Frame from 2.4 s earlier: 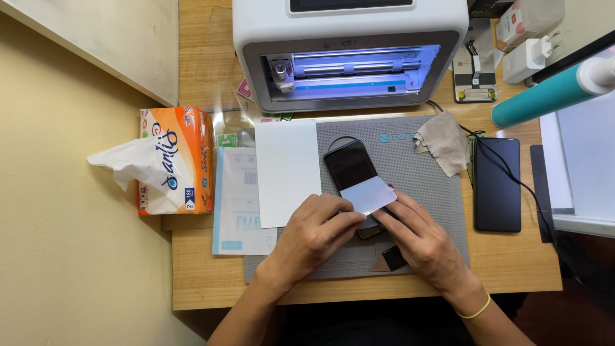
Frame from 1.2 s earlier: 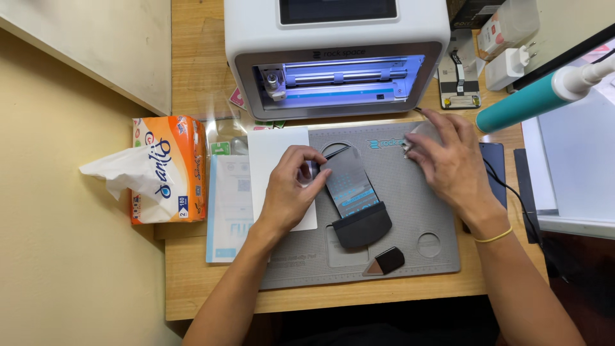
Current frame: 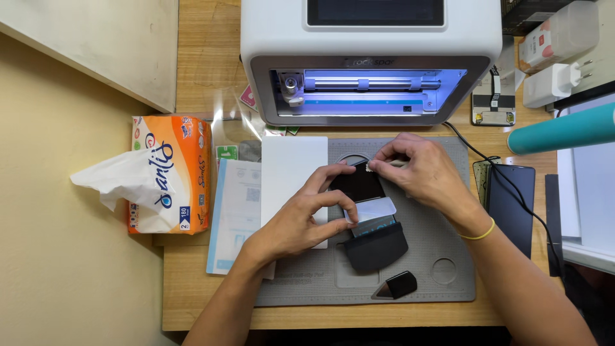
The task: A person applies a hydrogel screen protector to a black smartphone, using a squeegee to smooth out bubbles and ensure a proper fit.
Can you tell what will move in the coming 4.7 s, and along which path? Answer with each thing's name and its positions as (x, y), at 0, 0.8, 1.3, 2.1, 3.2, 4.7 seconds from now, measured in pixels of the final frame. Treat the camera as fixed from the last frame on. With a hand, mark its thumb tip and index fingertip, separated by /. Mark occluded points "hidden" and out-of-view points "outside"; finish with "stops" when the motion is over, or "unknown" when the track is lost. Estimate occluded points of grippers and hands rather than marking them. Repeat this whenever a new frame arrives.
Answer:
black smartphone: (365, 207) (369, 231) (370, 230) (372, 231) stops
wide black squeegee: (376, 249) (376, 249) (376, 249) (376, 249) (376, 249) (377, 293)
beige microfiber cloth: (394, 165) (410, 200) (412, 213) (406, 212) (381, 197) (453, 182)
hydrogel screen protector film: (371, 214) (373, 238) (372, 237) (375, 239) (374, 246) (371, 233)
left hand: (353, 226)/(357, 216) (357, 245)/(358, 238) (356, 247)/(359, 239) (358, 249)/(358, 241) (357, 257)/(352, 252) (351, 216)/(349, 216)
right hand: (374, 165)/(376, 163) (389, 180)/(388, 177) (384, 202)/(386, 201) (384, 192)/(388, 194) (381, 188)/(383, 185) (374, 307)/(374, 278)

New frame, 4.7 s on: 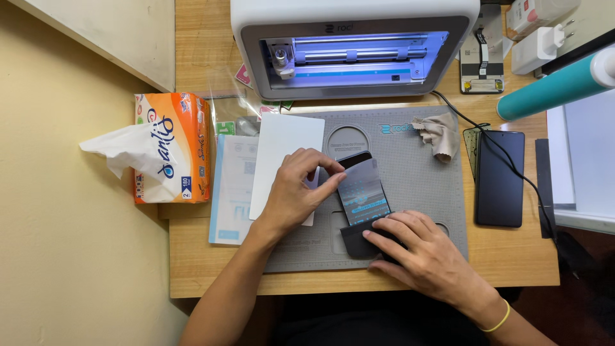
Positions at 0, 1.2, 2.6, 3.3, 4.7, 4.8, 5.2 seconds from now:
wide black squeegee: (367, 238) (379, 213) (371, 219) (382, 218) (370, 199) (362, 196) (355, 186)
hydrogel screen protector film: (363, 190) (376, 206) (366, 192) (383, 210) (367, 184) (363, 185) (359, 206)
left hand: (344, 176)/(341, 175) (363, 231)/(362, 223) (353, 190)/(360, 179) (371, 224)/(377, 219) (359, 203)/(364, 196) (360, 205)/(361, 173) (359, 217)/(325, 135)
right hand: (369, 263)/(368, 234) (387, 230)/(368, 217) (388, 237)/(371, 222) (380, 236)/(373, 220) (381, 212)/(364, 199) (380, 212)/(361, 197) (376, 199)/(355, 184)

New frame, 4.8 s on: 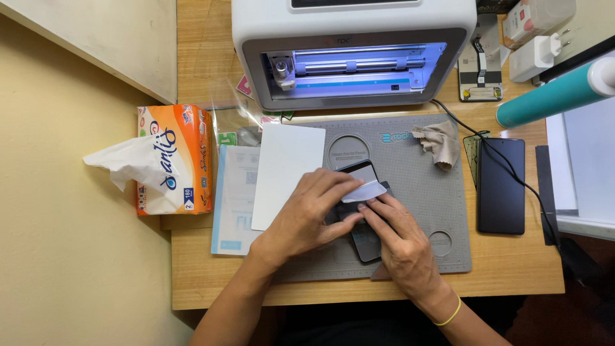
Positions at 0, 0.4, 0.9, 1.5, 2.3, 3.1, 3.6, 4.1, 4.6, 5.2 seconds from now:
wide black squeegee: (363, 205) (355, 195) (351, 182) (406, 166) (354, 197) (347, 170) (347, 195) (351, 172) (379, 147) (350, 172)
hydrogel screen protector film: (364, 194) (362, 215) (361, 213) (366, 215) stops
translucent film backing piece: hidden (348, 166) (342, 148) (328, 134) stops
left hand: (362, 215)/(362, 183) (360, 226)/(325, 145) (355, 219)/(331, 156) (355, 218)/(330, 157) (350, 221)/(319, 140) (356, 226)/(317, 141) (356, 228)/(317, 141) (354, 229)/(322, 142) (351, 228)/(330, 169) (350, 228)/(329, 180)
right hand: (381, 222)/(362, 206) (377, 208)/(356, 194) (371, 197)/(351, 183) (429, 178)/(415, 163) (370, 207)/(347, 198) (342, 179)/(335, 155) (342, 201)/(326, 185) (341, 181)/(329, 159) (375, 152)/(379, 124) (346, 174)/(351, 147)

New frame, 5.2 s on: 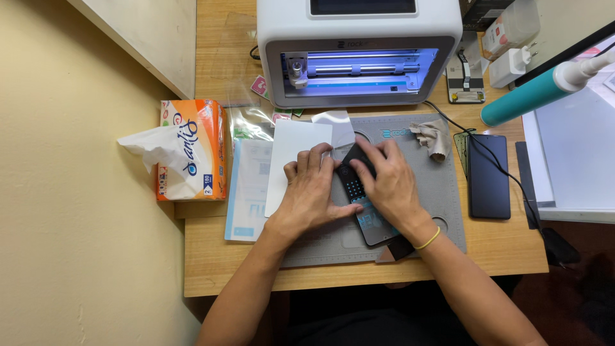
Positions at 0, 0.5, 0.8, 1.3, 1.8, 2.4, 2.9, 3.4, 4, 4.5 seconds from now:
black smartphone: (369, 199) (369, 199) (370, 196) (369, 197) (369, 195) (375, 199) (380, 200) (376, 197) (375, 215) (374, 201)
wide black squeegee: (356, 161) (379, 175) (367, 176) (363, 173) (400, 146) (383, 169) (385, 156) (421, 183) (434, 193) (434, 193)
left hand: (357, 212)/(336, 169) (359, 209)/(339, 162) (358, 209)/(338, 163) (356, 209)/(339, 161) (363, 206)/(355, 158) (374, 207)/(356, 155) (383, 209)/(360, 144) (385, 202)/(363, 153) (367, 214)/(365, 200) (334, 188)/(334, 166)
right hand: (352, 163)/(357, 139) (371, 186)/(368, 165) (359, 187)/(357, 165) (355, 182)/(356, 161) (397, 149)/(401, 126) (388, 171)/(376, 151) (383, 165)/(373, 139) (412, 215)/(420, 184) (397, 174)/(386, 160) (390, 217)/(379, 189)

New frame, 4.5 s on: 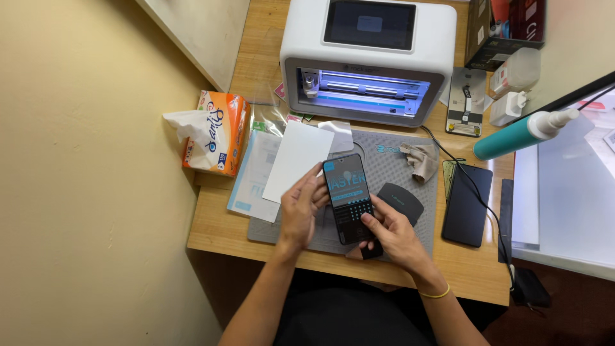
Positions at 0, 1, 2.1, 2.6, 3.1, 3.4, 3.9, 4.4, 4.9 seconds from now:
wide black squeegee: (402, 203) (402, 203) (402, 203) (402, 203) (395, 196) (397, 200) (349, 207) (345, 203) (362, 199)
hydrogel screen protector film: (349, 194) (347, 194) (350, 190) (350, 188) (349, 187) (349, 186) (348, 183) (347, 181) (356, 198)
left hand: (315, 179)/(322, 163) (318, 175)/(323, 169) (325, 165)/(329, 157) (333, 159)/(331, 158) (333, 157)/(331, 158) (334, 158)/(330, 160) (334, 158)/(331, 158) (336, 168)/(334, 168) (342, 208)/(342, 207)
right hand: (362, 215)/(361, 191) (361, 217)/(364, 193) (361, 212)/(366, 189) (359, 210)/(366, 196) (363, 204)/(373, 197) (395, 209)/(412, 189) (358, 218)/(344, 207) (357, 220)/(339, 204) (359, 221)/(346, 209)

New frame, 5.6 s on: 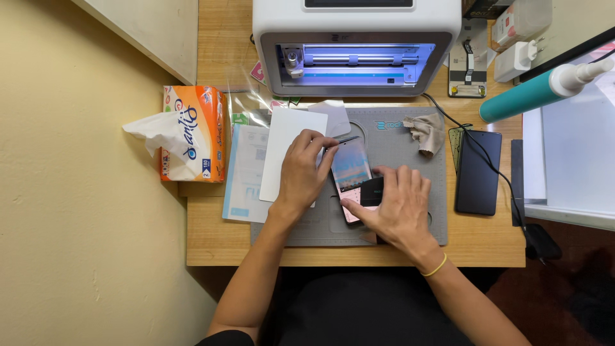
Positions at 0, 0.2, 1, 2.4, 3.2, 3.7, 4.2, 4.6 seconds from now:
wide black squeegee: (375, 191) (370, 191) (382, 196) (361, 201) (374, 191) (373, 183) (349, 180) (345, 165)
hydrogel screen protector film: (352, 168) (351, 168) (350, 168) (350, 168) (363, 198) (359, 189) (348, 168) (347, 184)
left hand: (335, 147)/(335, 143) (332, 149)/(333, 143) (334, 149)/(332, 144) (330, 149)/(331, 143) (356, 220)/(358, 214) (350, 213)/(354, 210) (349, 212)/(319, 173) (350, 215)/(318, 172)
right hand: (346, 203)/(378, 171) (341, 202)/(378, 169) (352, 206)/(379, 162) (374, 212)/(358, 204) (362, 224)/(359, 209) (364, 211)/(354, 203) (365, 191)/(344, 182) (362, 177)/(340, 170)

